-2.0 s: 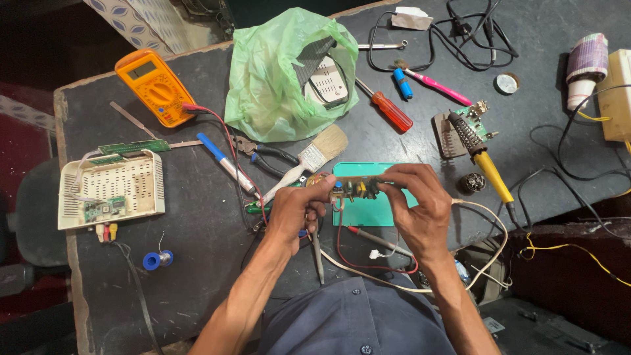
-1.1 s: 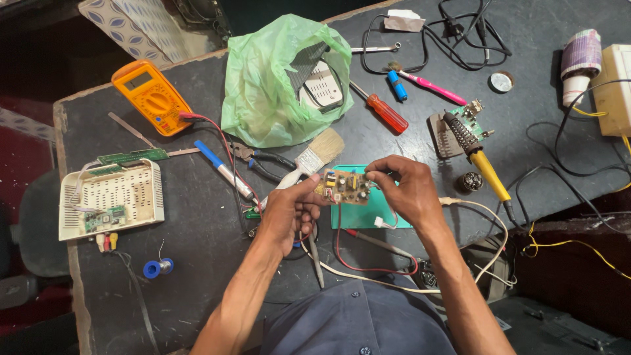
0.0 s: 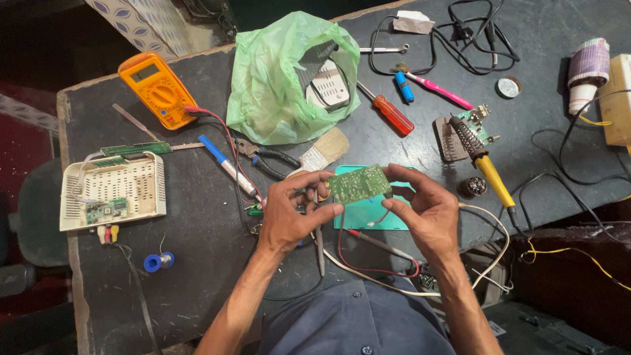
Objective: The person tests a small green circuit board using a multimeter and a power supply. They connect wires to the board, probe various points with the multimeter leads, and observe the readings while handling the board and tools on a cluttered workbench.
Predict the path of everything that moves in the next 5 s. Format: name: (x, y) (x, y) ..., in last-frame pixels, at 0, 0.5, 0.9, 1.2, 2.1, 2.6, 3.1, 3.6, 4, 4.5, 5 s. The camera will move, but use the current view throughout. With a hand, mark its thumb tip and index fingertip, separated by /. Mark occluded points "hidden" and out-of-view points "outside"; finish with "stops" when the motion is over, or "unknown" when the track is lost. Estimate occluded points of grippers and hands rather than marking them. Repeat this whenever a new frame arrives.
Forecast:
left hand: (340, 210)/(335, 179) (338, 219)/(335, 173) stops
right hand: (384, 203)/(390, 168) (379, 213)/(385, 173) stops

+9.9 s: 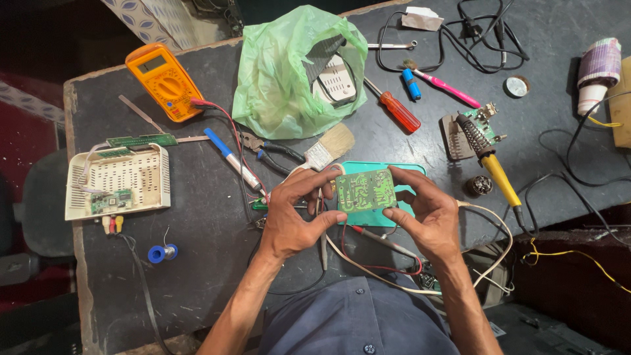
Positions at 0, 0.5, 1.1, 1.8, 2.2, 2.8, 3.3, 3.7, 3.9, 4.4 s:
small green circuit board: (366, 190) (367, 190) (371, 183) (367, 188) (367, 188) (367, 188) (367, 188) (367, 188) (372, 180) (373, 176)
red-tipped multimeter probe: (385, 242) (385, 242) (385, 242) (384, 239) (404, 219) (415, 221) (407, 213) (404, 212) (405, 206) (406, 198)
gray multimeter probe with black lead: (323, 246) (323, 246) (323, 246) (323, 246) (326, 255) (318, 248) (296, 214) (334, 205) (337, 198) (343, 189)
teal plastic tray: (381, 195) (381, 195) (381, 195) (381, 195) (381, 195) (381, 195) (381, 195) (381, 195) (388, 191) (392, 188)
left hand: (346, 219)/(341, 172) (346, 220)/(341, 171) (352, 205)/(349, 170) (324, 205)/(335, 184) (317, 253)/(331, 236) (305, 256)/(316, 239) (317, 211)/(307, 201) (348, 205)/(348, 192) (347, 200)/(346, 188) (352, 193)/(353, 183)
right hand: (384, 212)/(391, 169) (384, 212)/(390, 169) (393, 194)/(394, 166) (382, 243)/(385, 234) (403, 229)/(406, 221) (407, 223)/(406, 204) (396, 204)/(393, 192) (389, 202)/(384, 192) (391, 197)/(386, 185) (392, 191)/(387, 181)

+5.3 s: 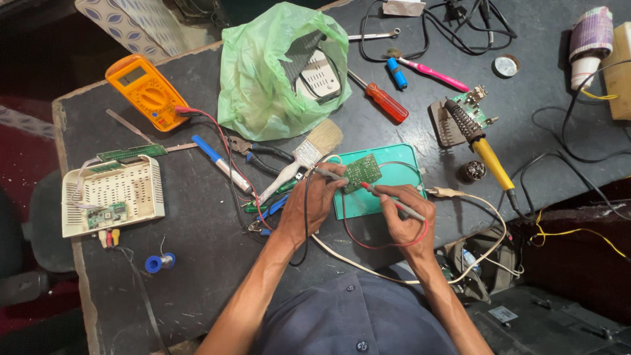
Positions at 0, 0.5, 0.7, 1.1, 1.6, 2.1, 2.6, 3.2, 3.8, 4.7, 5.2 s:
red-tipped multimeter probe: (393, 201) (392, 203) (392, 203) (391, 203) (392, 204) (393, 203) (403, 210) (402, 209) (399, 203) stops
gray multimeter probe with black lead: (330, 175) (334, 174) (334, 174) (333, 174) (334, 174) (336, 173) (344, 178) (343, 179) (335, 179) stops
left hand: (343, 182)/(339, 171) (348, 181)/(340, 172) (348, 181)/(341, 172) (348, 181)/(340, 172) (347, 180)/(340, 173) (348, 181)/(341, 171) (354, 185)/(351, 180) (355, 184)/(350, 180) (350, 185)/(344, 176) stops
right hand: (384, 196)/(378, 187) (383, 199)/(377, 189) (383, 198)/(377, 189) (383, 198)/(377, 189) (383, 198)/(376, 190) (384, 198)/(377, 190) (394, 204)/(389, 196) (393, 204)/(389, 196) (391, 198)/(385, 190) stops

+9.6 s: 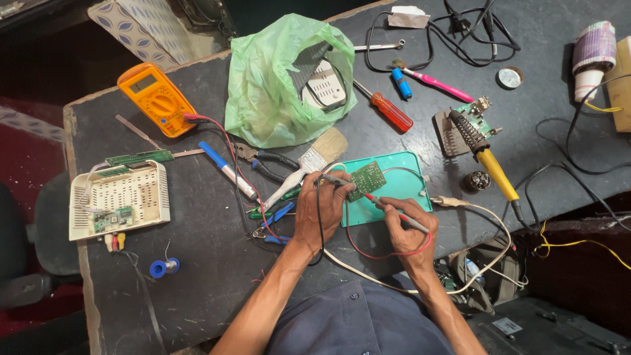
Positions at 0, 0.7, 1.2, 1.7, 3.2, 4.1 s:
red-tipped multimeter probe: (397, 212) (397, 211) (397, 213) (398, 210) (409, 184) (406, 179)
gray multimeter probe with black lead: (336, 180) (336, 179) (335, 178) (336, 180) (346, 249) (346, 249)
left hand: (352, 186)/(346, 177) (351, 186)/(346, 176) (351, 186)/(347, 178) (354, 187)/(349, 178) (327, 221)/(333, 199) (361, 211)/(354, 175)
right hand: (389, 206)/(384, 199) (389, 206)/(384, 198) (389, 205)/(384, 198) (390, 204)/(385, 196) (399, 182)/(400, 168) (390, 183)/(390, 166)

